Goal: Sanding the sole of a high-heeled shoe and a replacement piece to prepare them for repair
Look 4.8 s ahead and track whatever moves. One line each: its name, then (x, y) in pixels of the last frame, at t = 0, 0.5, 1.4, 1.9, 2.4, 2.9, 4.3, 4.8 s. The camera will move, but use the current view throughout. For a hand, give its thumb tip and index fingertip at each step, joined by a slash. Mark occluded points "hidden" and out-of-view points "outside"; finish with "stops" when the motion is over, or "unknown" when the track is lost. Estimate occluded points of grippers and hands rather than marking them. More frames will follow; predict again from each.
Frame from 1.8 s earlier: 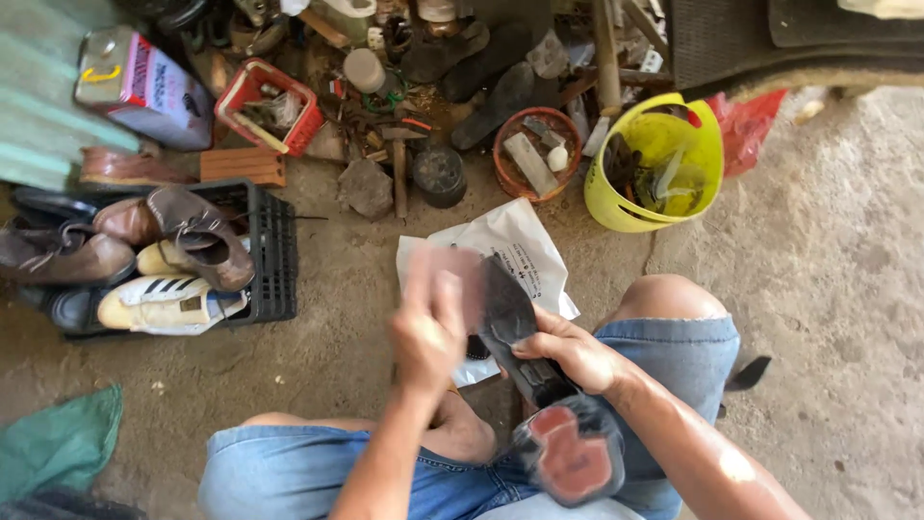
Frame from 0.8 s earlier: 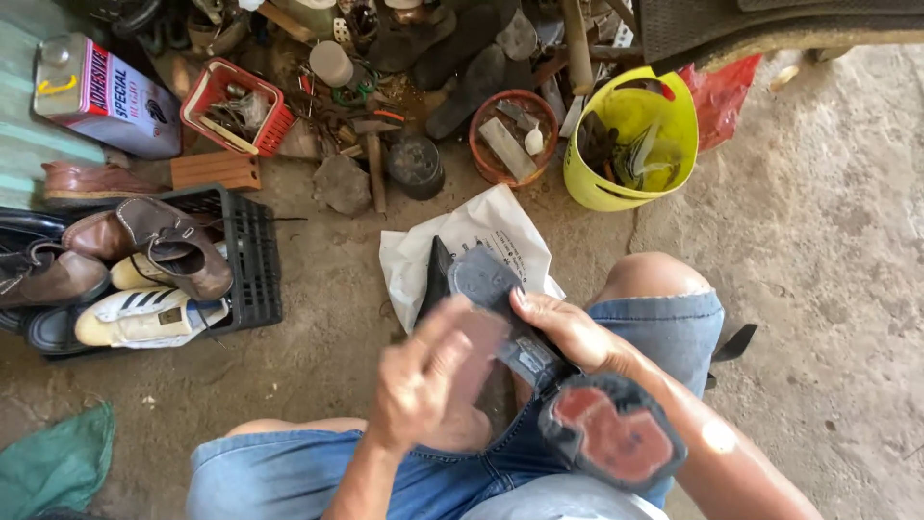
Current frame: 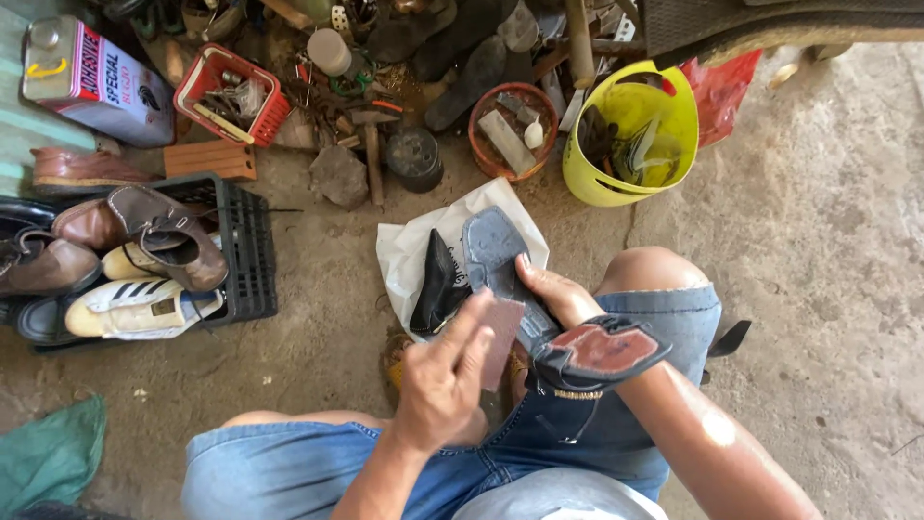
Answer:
black high-heeled sandal with peeled sole: (556, 344) (548, 345) (649, 276) (676, 393) (628, 328) (508, 313) (510, 333) (509, 338)
reddish-brown sandpaper piece: (494, 341) (493, 354) (302, 441) (439, 406) (410, 308) (474, 305) (389, 284) (405, 283)
left hand: (486, 339)/(484, 297) (492, 353)/(491, 306) (290, 442)/(298, 449) (433, 405)/(433, 392) (414, 311)/(394, 281) (463, 316)/(458, 311) (388, 278)/(353, 239) (401, 273)/(371, 233)
right hand: (519, 264)/(497, 279) (519, 277)/(500, 271) (722, 239)/(705, 222) (759, 381)/(719, 284) (687, 247)/(617, 225) (475, 220)/(432, 263) (471, 321)/(453, 311) (468, 325)/(460, 312)

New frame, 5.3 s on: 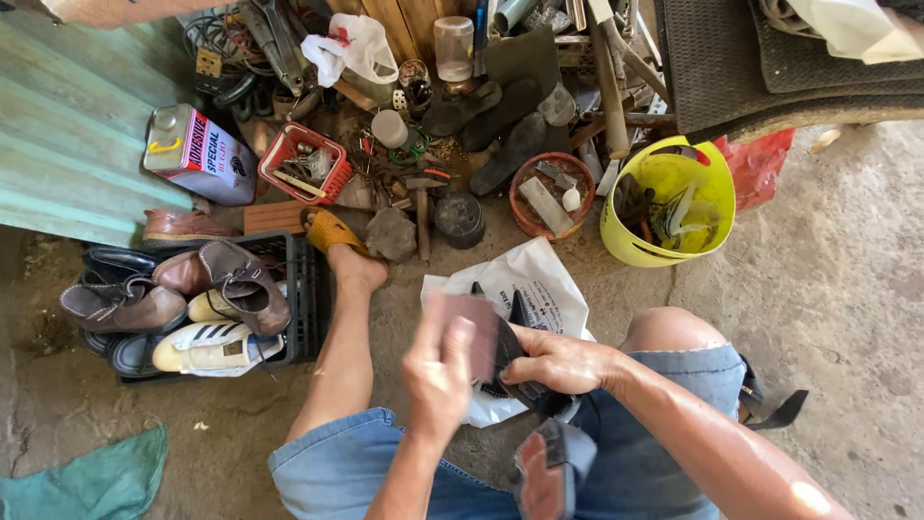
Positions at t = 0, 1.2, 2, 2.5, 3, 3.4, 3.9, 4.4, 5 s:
black high-heeled sandal with peeled sole: (541, 402) (526, 396) (533, 399) (584, 376) (588, 383) (596, 385) (590, 373) (578, 381) (571, 391)
reddish-brown sandpaper piece: (463, 338) (432, 314) (448, 320) (429, 339) (451, 328) (498, 357) (528, 373) (531, 389) (491, 372)
left hand: (459, 329)/(437, 293) (420, 305)/(390, 281) (443, 306)/(418, 275) (421, 327)/(423, 298) (440, 314)/(423, 279) (491, 352)/(475, 309) (524, 382)/(511, 338) (526, 394)/(520, 353) (487, 374)/(471, 330)
right hand: (502, 375)/(502, 369) (504, 360)/(469, 298) (493, 351)/(462, 317) (521, 309)/(495, 296) (511, 315)/(517, 338) (515, 306)/(513, 337) (519, 303)/(515, 318) (512, 309)/(509, 331) (512, 311)/(498, 326)

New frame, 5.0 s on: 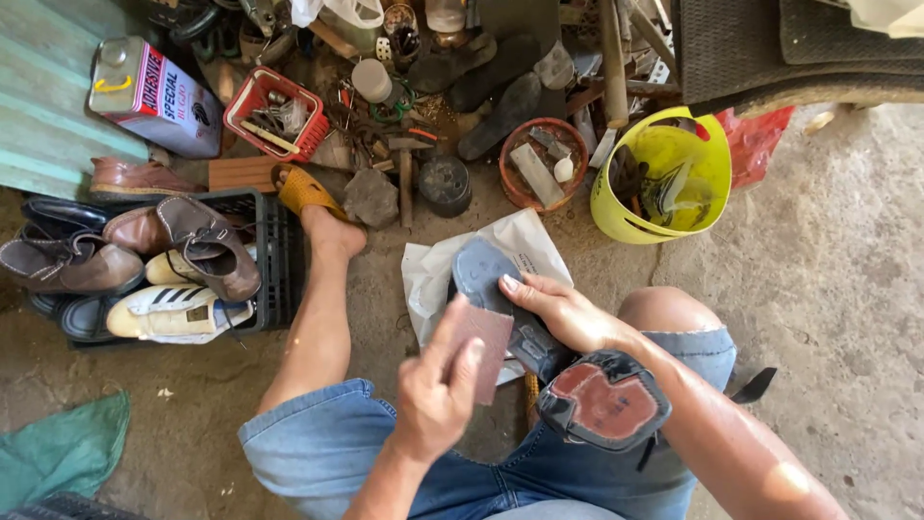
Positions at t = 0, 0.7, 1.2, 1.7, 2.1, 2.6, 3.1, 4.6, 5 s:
black high-heeled sandal with peeled sole: (560, 368) (551, 364) (550, 366) (559, 382) (563, 385) (561, 347) (687, 352) (718, 343) (694, 346)
reddish-brown sandpaper piece: (479, 348) (470, 345) (476, 343) (441, 315) (478, 322) (359, 293) (564, 365) (675, 400) (615, 392)
left hand: (476, 350)/(461, 303) (468, 342)/(447, 300) (473, 341)/(453, 299) (429, 312)/(411, 273) (419, 290)/(397, 251) (352, 285)/(316, 266) (561, 356)/(564, 338) (667, 413)/(678, 390) (609, 401)/(614, 377)
right hand: (503, 283)/(486, 298) (507, 275)/(487, 289) (513, 273)/(505, 298) (495, 318)/(477, 313) (497, 338)/(466, 299) (539, 272)/(529, 270) (762, 393)/(753, 320) (838, 374)/(844, 316) (853, 332)/(806, 262)

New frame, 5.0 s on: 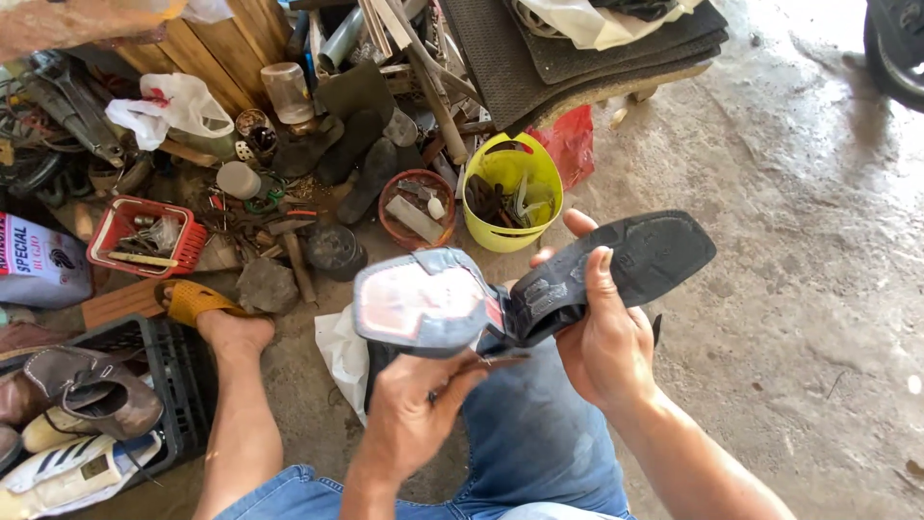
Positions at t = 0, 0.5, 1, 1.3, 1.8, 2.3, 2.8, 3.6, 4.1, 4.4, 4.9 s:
black high-heeled sandal with peeled sole: (523, 306) (531, 306) (512, 314) (513, 316) (500, 311) (491, 313) (485, 315) (513, 323) (461, 356) (416, 388) (439, 358)
reddish-brown sandpaper piece: (484, 367) (477, 359) (493, 336) (486, 325) (465, 315) (430, 306) (351, 310) (424, 349) (273, 437) (389, 435) (386, 371)
left hand: (481, 377)/(480, 355) (472, 366)/(474, 364) (497, 342)/(492, 323) (485, 332)/(477, 315) (471, 319)/(452, 285) (433, 305)/(408, 271) (342, 302)/(315, 287) (419, 340)/(421, 327) (245, 318)/(309, 379) (299, 361)/(298, 350) (379, 364)/(373, 391)
right hand: (601, 254)/(574, 218) (570, 304)/(578, 244) (539, 319)/(529, 287) (538, 320)/(526, 288) (523, 327)/(514, 287) (515, 331)/(516, 288) (520, 343)/(517, 291) (524, 350)/(551, 283) (476, 319)/(460, 297) (421, 332)/(393, 361) (451, 311)/(403, 348)

